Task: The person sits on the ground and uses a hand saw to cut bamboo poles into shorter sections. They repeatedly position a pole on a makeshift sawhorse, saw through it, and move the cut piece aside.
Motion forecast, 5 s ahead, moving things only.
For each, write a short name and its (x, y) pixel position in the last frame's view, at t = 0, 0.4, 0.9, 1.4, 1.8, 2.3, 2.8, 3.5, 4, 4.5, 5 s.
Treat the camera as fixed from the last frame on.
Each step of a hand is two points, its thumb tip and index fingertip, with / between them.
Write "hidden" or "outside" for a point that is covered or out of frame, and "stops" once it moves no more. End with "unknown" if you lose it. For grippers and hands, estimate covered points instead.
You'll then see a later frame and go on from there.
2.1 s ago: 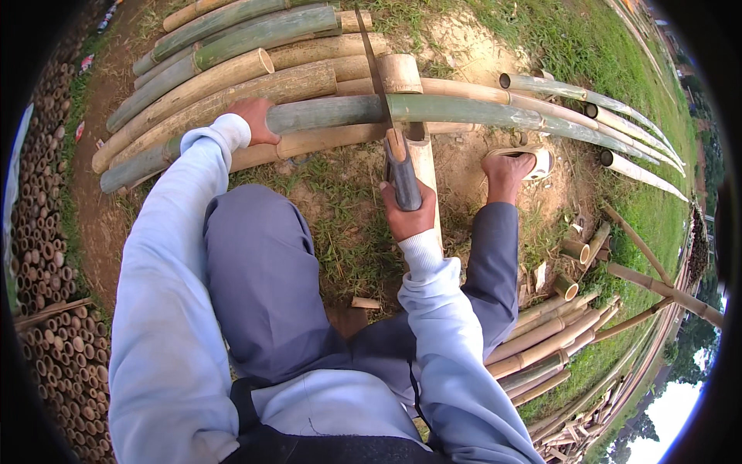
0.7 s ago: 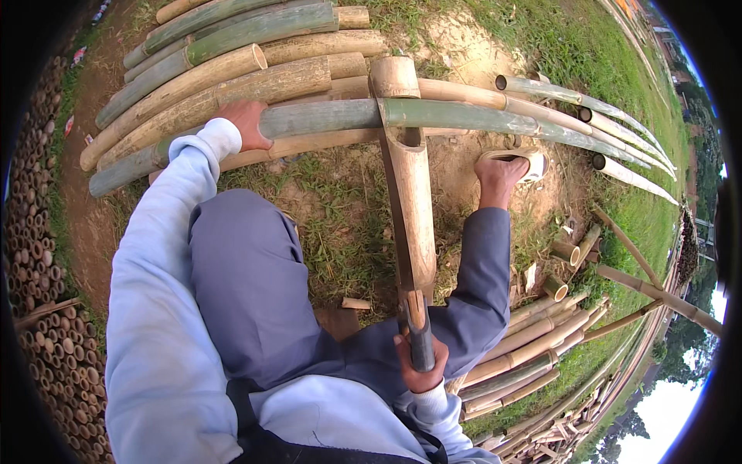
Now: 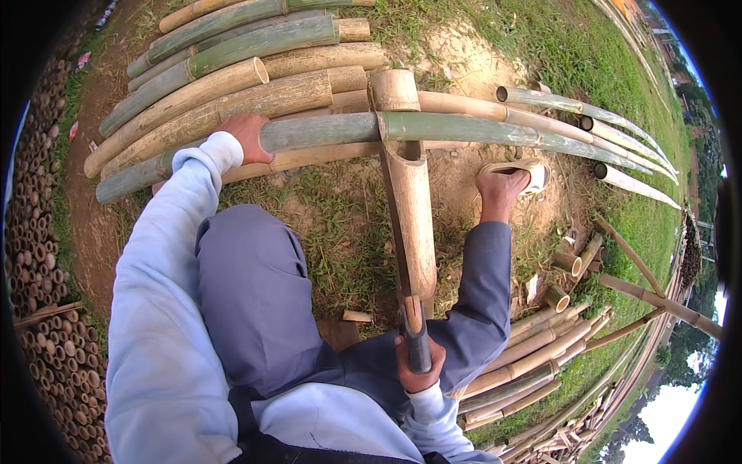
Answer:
hand saw: (407, 276) (405, 235) (395, 225) (395, 207) (391, 162) (389, 155) (389, 161) (393, 249) (402, 229) (463, 195) (466, 193)
long green bamboo pole: (464, 129) (473, 131) (461, 127) (470, 130) (473, 129) (472, 130) (471, 130) (460, 129) (521, 138) stops
short green bamboo section: hidden hidden hidden hidden hidden hidden hidden hidden (228, 159) (215, 48) (226, 53)
left hand: (268, 157)/(262, 122) (276, 154)/(275, 117) (267, 157)/(263, 120) (272, 160)/(266, 121) (272, 156)/(268, 118) (273, 157)/(269, 120) (273, 158)/(268, 123) (264, 163)/(261, 131) (262, 171)/(258, 137) (245, 50)/(240, 17) (260, 54)/(276, 21)
right hand: (398, 339)/(402, 328) (394, 300)/(398, 293) (389, 292)/(396, 281) (390, 275)/(394, 268) (387, 234)/(391, 238) (385, 222)/(390, 221) (387, 233)/(391, 233) (387, 295)/(391, 285) (395, 307)/(401, 308) (431, 298)/(434, 300) (434, 303)/(436, 303)

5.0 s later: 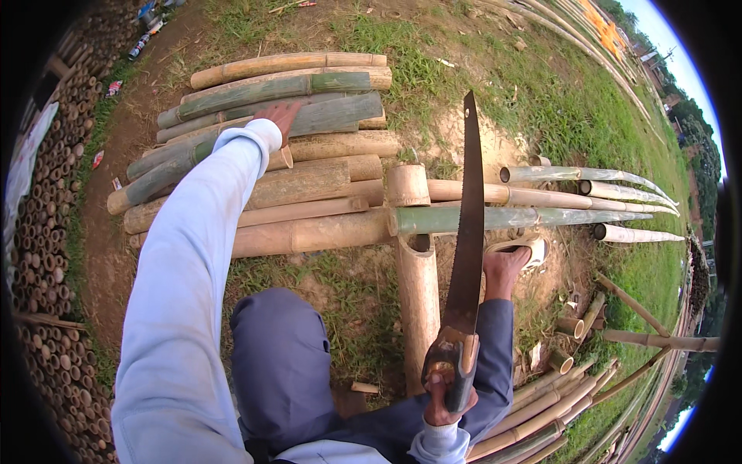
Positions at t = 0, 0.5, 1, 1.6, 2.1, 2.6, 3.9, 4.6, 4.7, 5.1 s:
hand saw: (466, 278) (482, 289) (555, 357) (517, 410) (495, 387) (517, 362) stops
long green bamboo pole: (516, 217) (516, 217) (516, 217) (516, 217) (516, 217) (509, 208) (433, 229) (393, 219) stops
short green bamboo section: (249, 131) (241, 164) stops
left hand: (281, 137)/(296, 105) (300, 171)/(296, 140) (288, 251)/(292, 249) (279, 211)/(287, 218) (303, 211)/(297, 207) (410, 218)/(409, 191) (195, 260)/(196, 225) (252, 242)/(239, 224) (257, 237)/(246, 221) (259, 228)/(252, 212)
right hand: (436, 377)/(438, 377) (449, 382)/(446, 384) (507, 422)/(507, 425) (489, 446)/(488, 448) (450, 421)/(466, 417) (491, 319)/(504, 302) (501, 241)/(518, 232) (491, 236)/(509, 229) (493, 238)/(511, 231) (498, 238)/(516, 230)

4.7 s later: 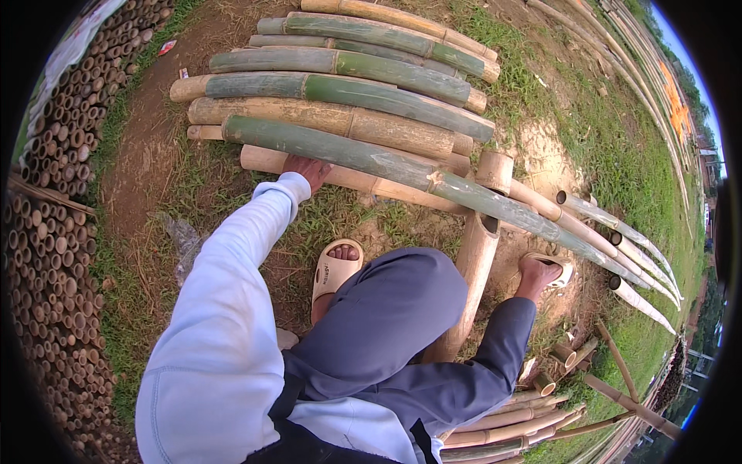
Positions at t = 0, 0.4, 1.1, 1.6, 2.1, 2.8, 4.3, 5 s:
hand saw: (522, 362) (522, 362) (522, 362) (522, 362) (522, 362) (522, 362) (561, 385) (503, 281)
thin tan bamboo stick: (205, 132) (205, 132) (314, 172) (324, 196) (371, 170) (373, 154) (371, 154) (333, 150)
left hand: (329, 166)/(320, 148) (329, 158)/(326, 141) (309, 182)/(313, 161) (311, 215)/(324, 184) (409, 206)/(413, 168) (409, 178)/(409, 154) (442, 194)/(445, 169) (379, 182)/(382, 155)
right hand: (544, 242)/(560, 242) (548, 244)/(563, 243) (545, 247)/(560, 246) (537, 271)/(552, 268) (509, 316)/(522, 312) (458, 381)/(469, 379) (490, 432)/(498, 427) (456, 330)/(464, 328)

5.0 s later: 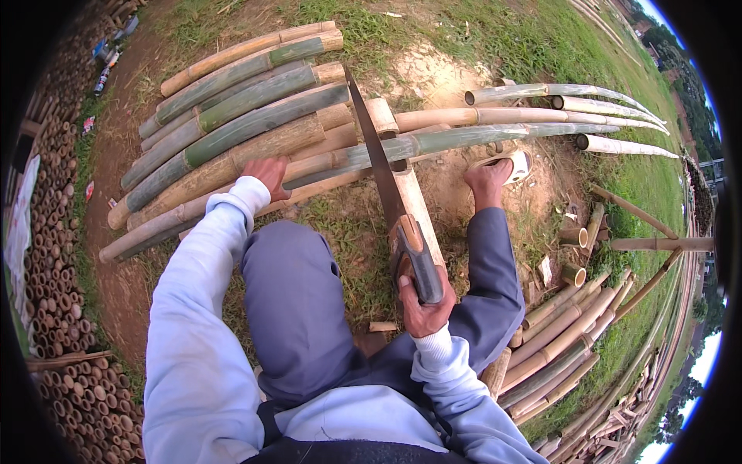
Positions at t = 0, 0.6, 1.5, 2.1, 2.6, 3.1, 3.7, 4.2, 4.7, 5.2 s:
hand saw: (392, 209) (396, 219) (383, 190) (369, 68) (357, 67) (366, 61) (398, 112) (386, 205) (392, 234) (390, 222)
short green bamboo section: (220, 139) (220, 139) (220, 139) (220, 139) (221, 140) (214, 145) (195, 153) stops
thin tan bamboo stick: (238, 191) (237, 183) (232, 184) (230, 192) (227, 197) (226, 199) (228, 188) (224, 185) stops
left hand: (286, 193)/(276, 170) (305, 185)/(295, 162) (305, 184)/(294, 163) (307, 187)/(298, 168) (310, 188)/(302, 169) (311, 189)/(305, 169) (311, 183)/(301, 170) (305, 181)/(293, 163) stops
right hand: (403, 278)/(412, 272) (408, 296)/(419, 292) (392, 257)/(398, 249) (351, 78)/(363, 72) (340, 78)/(351, 75) (338, 76)/(356, 67) (412, 166)/(418, 159) (395, 273)/(401, 263) (407, 307)/(409, 295) (399, 301)/(402, 277)

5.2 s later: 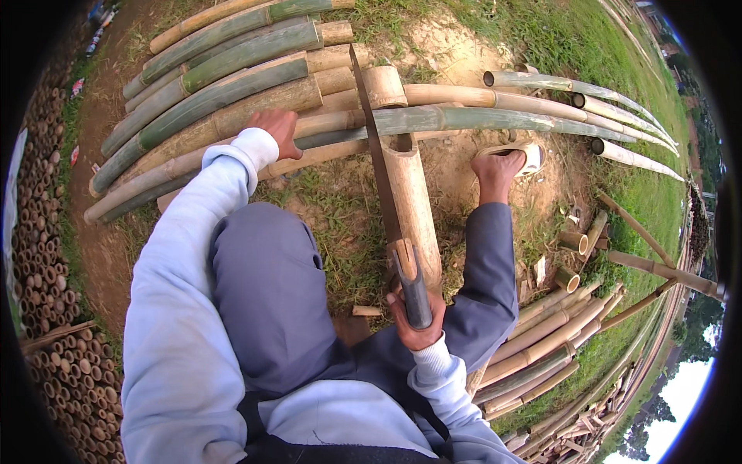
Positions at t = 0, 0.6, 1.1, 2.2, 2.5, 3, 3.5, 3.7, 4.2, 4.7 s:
hand saw: (391, 220) (413, 251) (385, 146) (381, 147) (397, 231) (394, 225) (391, 217) (400, 243) (410, 262) (405, 276)
thin tan bamboo stick: (203, 155) (228, 141) (206, 163) (303, 212) stops
left hand: (295, 154)/(282, 134) (319, 149)/(308, 128) (296, 162)/(289, 130) (302, 150)/(294, 118) (296, 151)/(289, 126) (295, 151)/(288, 124) (292, 149)/(286, 124) (298, 152)/(291, 126) (306, 147)/(298, 121) (296, 145)/(288, 125)
right hand: (389, 301)/(396, 275) (408, 326)/(413, 305) (382, 207)/(390, 212) (375, 207)/(383, 199) (392, 302)/(398, 297) (390, 298)/(395, 284) (390, 290)/(396, 274) (400, 311)/(406, 296) (406, 331)/(413, 316) (402, 350)/(407, 336)

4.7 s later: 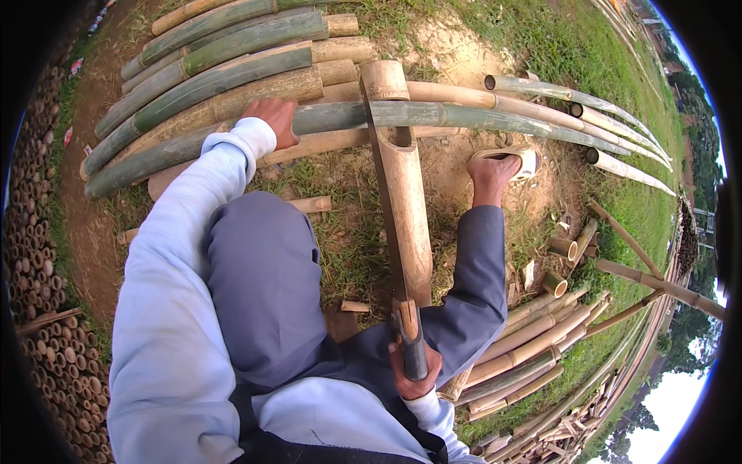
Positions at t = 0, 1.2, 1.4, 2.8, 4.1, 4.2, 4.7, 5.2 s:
hand saw: (398, 273) (393, 254) (408, 243) (376, 125) (387, 210) (385, 205) (453, 175) (568, 265)
long green bamboo pole: (423, 114) (420, 113) (440, 121) (427, 115) (485, 109) (485, 109) (485, 109) (553, 130)
short dark green bamboo section: hidden hidden hidden hidden (229, 150) (209, 157) (199, 45) (253, 13)
left hand: (292, 136)/(286, 114) (293, 137)/(286, 114) (314, 135)/(314, 107) (298, 139)/(294, 109) (299, 156)/(295, 128) (281, 152)/(276, 127) (307, 32)/outside (445, 130)/(442, 103)
right hand: (392, 347)/(398, 333) (388, 323)/(394, 308) (400, 309)/(407, 296) (371, 187)/(376, 184) (381, 281)/(387, 278) (385, 287)/(391, 281) (426, 277)/(432, 274) (514, 333)/(513, 337)

